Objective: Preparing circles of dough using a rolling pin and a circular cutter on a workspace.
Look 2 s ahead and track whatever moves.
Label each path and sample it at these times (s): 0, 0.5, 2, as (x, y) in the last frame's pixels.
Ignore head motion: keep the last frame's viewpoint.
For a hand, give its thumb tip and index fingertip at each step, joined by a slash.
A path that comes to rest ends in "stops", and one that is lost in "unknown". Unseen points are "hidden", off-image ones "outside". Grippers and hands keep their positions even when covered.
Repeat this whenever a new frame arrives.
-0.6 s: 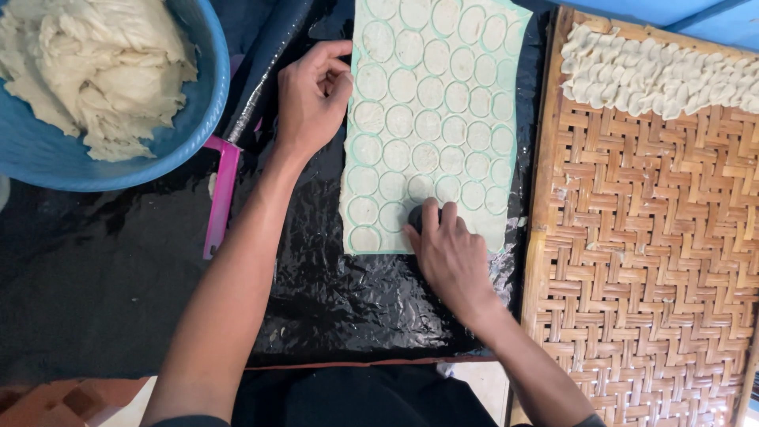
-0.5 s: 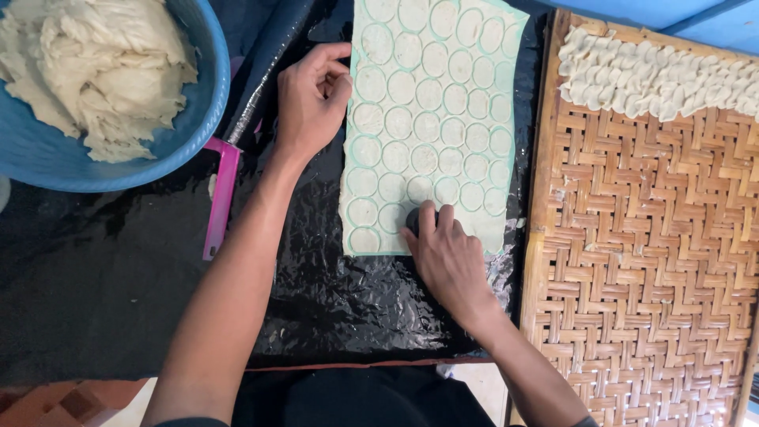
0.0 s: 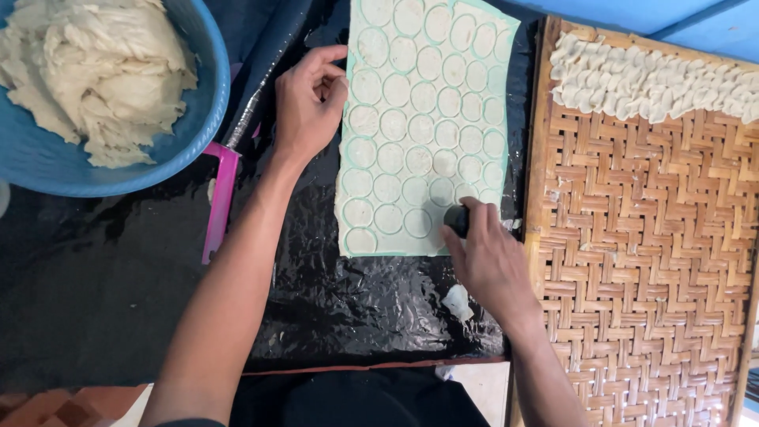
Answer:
small dark round dough cutter: (458, 218) (442, 223) (472, 225)
right hand: (445, 228)/(465, 203) (427, 226)/(456, 220) (457, 229)/(485, 226)

